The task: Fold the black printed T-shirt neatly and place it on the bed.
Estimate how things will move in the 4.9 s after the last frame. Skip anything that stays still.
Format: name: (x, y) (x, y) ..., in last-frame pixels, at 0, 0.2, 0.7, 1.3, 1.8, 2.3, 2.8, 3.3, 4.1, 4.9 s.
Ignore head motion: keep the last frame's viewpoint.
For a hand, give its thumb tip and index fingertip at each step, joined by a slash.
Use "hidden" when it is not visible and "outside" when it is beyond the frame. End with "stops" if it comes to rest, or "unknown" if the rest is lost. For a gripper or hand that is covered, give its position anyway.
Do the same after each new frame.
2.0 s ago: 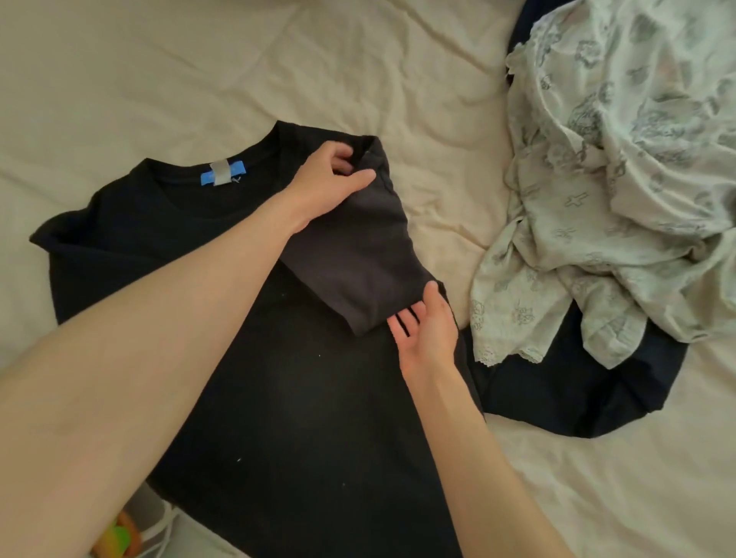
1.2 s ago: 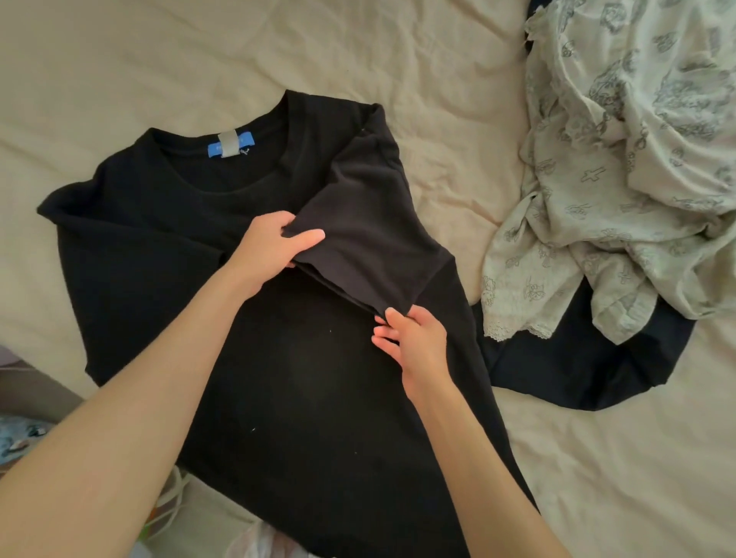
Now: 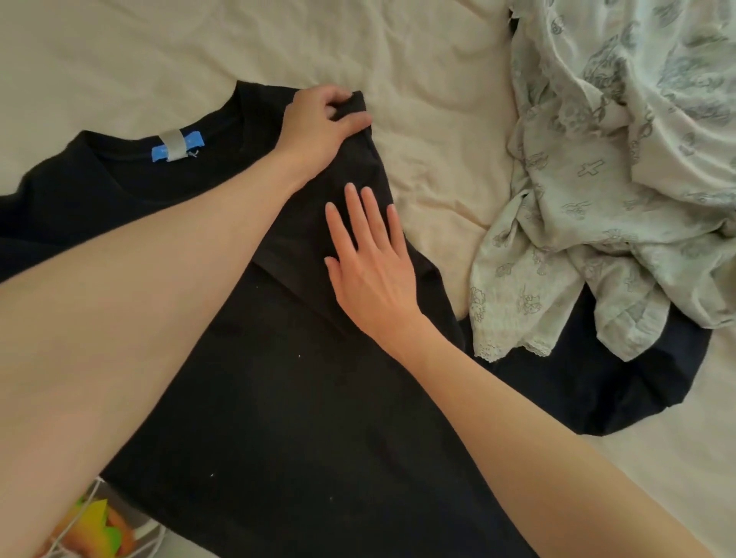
black T-shirt with butterfly print: (270, 351) (272, 352) (265, 347) (259, 353) (251, 390) (268, 391) (264, 399) (261, 435) (155, 489) (197, 263)
left hand: (373, 110)/(355, 93) (358, 118)/(336, 108) (332, 142)/(303, 129) (261, 253)/(267, 208) (151, 447)/(151, 402) (121, 481)/(123, 458) outside outside outside (14, 437)/(14, 439)
right hand: (336, 257)/(340, 205) (334, 262)/(343, 213) (330, 308)/(339, 266) (342, 353)/(349, 306) (329, 484)/(347, 431) (282, 553)/(280, 499) outside outside (602, 511)/(583, 501) (432, 318)/(438, 329)

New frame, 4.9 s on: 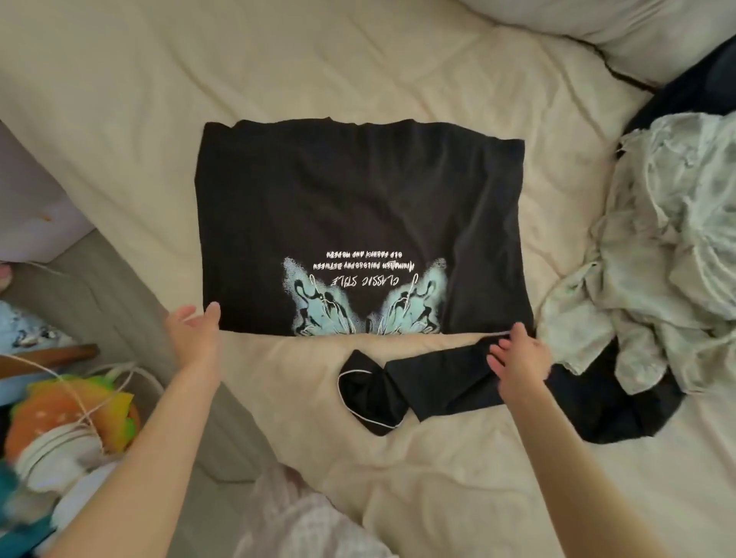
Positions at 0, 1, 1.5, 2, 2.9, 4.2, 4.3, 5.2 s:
black T-shirt with butterfly print: (362, 230) (360, 232) (360, 231) (377, 231) (456, 232) (436, 267) stops
left hand: (212, 304)/(199, 306) (212, 307)/(227, 310) (205, 306)/(224, 301) (258, 260)/(255, 265) (392, 340)/(406, 333) (387, 214)/(359, 209) (386, 244)/(364, 242) (378, 252)/(366, 245)
right hand: (516, 323)/(509, 334) (528, 317)/(527, 323) (533, 320)/(542, 325) (420, 306)/(416, 307) (536, 307)/(535, 306) (549, 236)/(549, 234) (493, 261)/(506, 239) (510, 266)/(500, 280)

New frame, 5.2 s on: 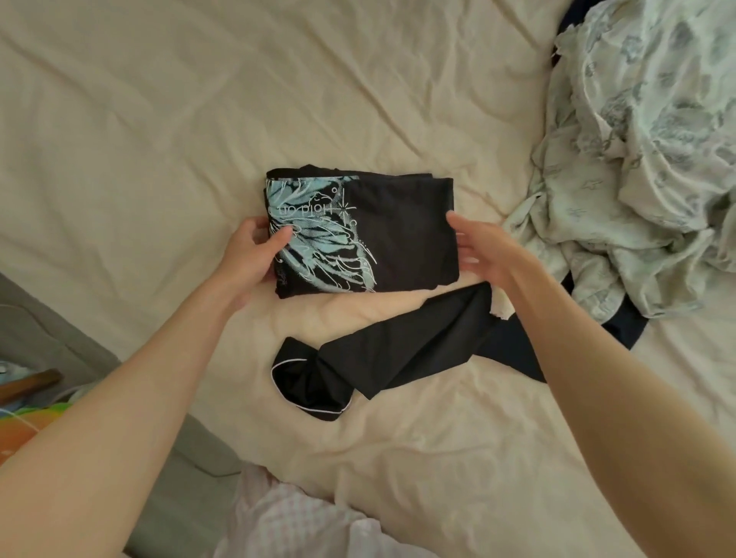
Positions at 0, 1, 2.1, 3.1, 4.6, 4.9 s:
black T-shirt with butterfly print: (362, 232) (387, 368) outside outside outside outside
left hand: (288, 225)/(277, 218) (272, 362)/(273, 353) outside outside outside outside
right hand: (443, 214)/(440, 231) (499, 389)/(484, 366) outside outside outside outside

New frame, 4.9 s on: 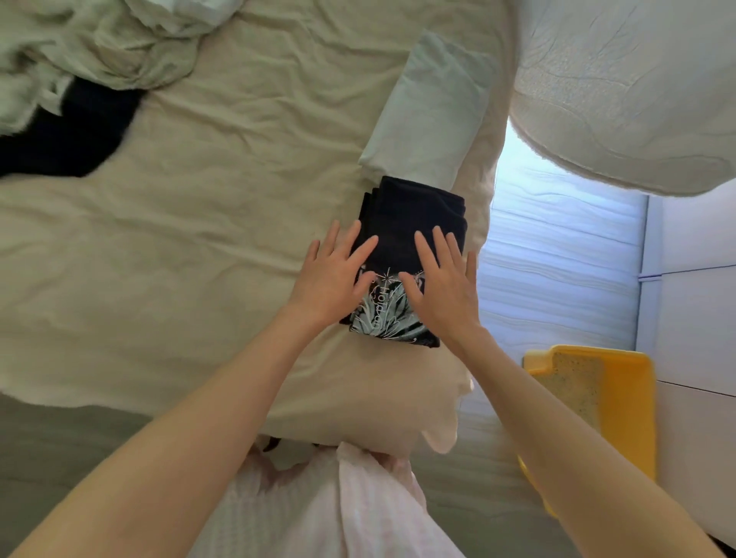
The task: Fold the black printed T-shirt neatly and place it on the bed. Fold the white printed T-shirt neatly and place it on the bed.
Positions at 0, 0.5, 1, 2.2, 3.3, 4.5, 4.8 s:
white T-shirt with pink lettering: (184, 13) (184, 13) (184, 13) outside outside hidden hidden
left hand: (370, 268)/(373, 229) outside outside (93, 147)/(72, 94) unknown
right hand: (403, 270)/(420, 230) outside outside outside unknown

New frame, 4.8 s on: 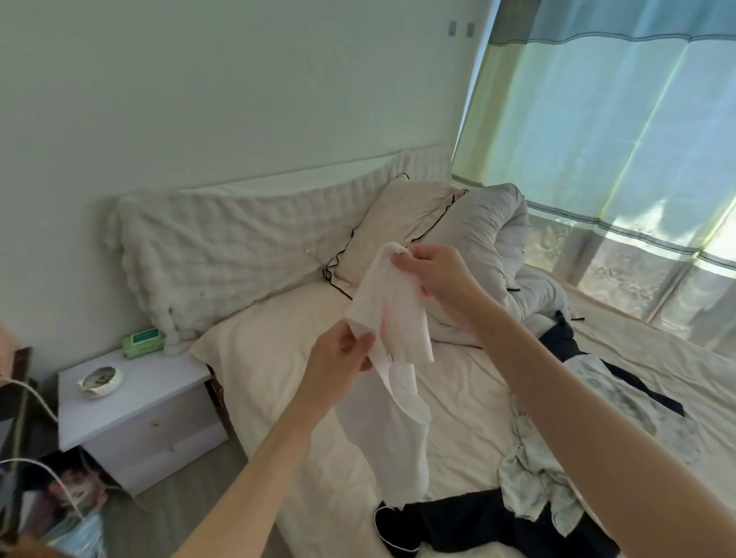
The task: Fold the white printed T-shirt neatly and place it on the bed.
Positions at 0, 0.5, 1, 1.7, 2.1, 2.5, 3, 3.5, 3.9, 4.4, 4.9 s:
white T-shirt with pink lettering: (389, 368) (364, 402) (396, 399) (372, 369) (341, 488) outside outside (377, 469) (370, 435) (372, 445) (372, 443)
left hand: (367, 335)/(370, 339) (383, 288)/(381, 293) (307, 342)/(309, 341) (278, 305)/(292, 312) (275, 395)/(277, 416) (252, 555)/outside outside (313, 383)/(303, 397) (316, 382)/(310, 369) (326, 485)/(324, 492) (312, 519)/(312, 529)
right hand: (393, 255)/(396, 268) (392, 312)/(396, 322) (451, 279)/(456, 291) (446, 298)/(448, 310) (447, 409)/(428, 417) (481, 518)/(479, 530) outside (430, 362)/(443, 371) (402, 374)/(409, 363) (438, 489)/(440, 499) (447, 505)/(452, 524)

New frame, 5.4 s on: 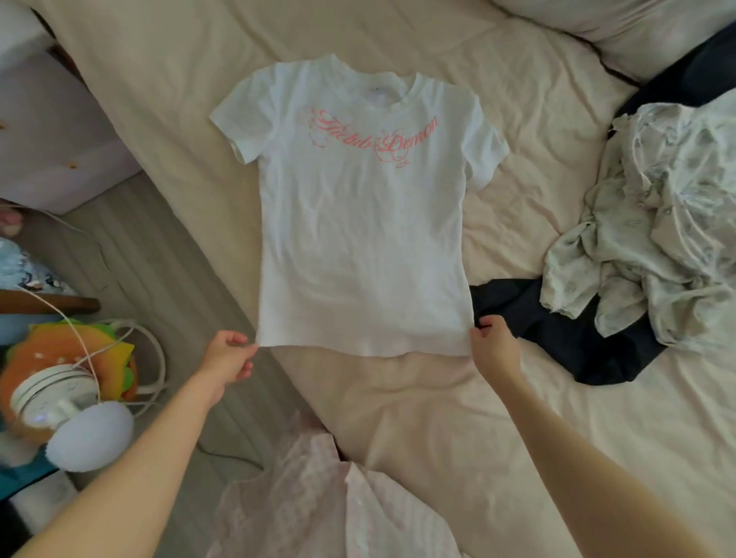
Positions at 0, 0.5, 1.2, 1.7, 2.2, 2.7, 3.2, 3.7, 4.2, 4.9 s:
white T-shirt with pink lettering: (363, 209) (361, 210) (355, 179) (366, 210) (357, 205) (353, 199) (357, 203) (366, 238) (367, 232) (366, 216)
left hand: (254, 344)/(247, 339) (235, 208)/(238, 211) (272, 63)/(276, 53) (297, 158)/(272, 141) (267, 160)/(273, 150) (279, 155)/(279, 157) (273, 151)/(255, 137) (353, 170)/(344, 128) (349, 167)/(331, 122) (341, 131)/(334, 120)
right hand: (476, 328)/(479, 323) (338, 214)/(343, 181) (339, 152)/(330, 149) (325, 103)/(337, 120) (320, 134)/(320, 129) (271, 74)/(270, 59) (285, 107)/(293, 78) (478, 159)/(463, 179) (480, 154)/(475, 163) (412, 185)/(404, 167)

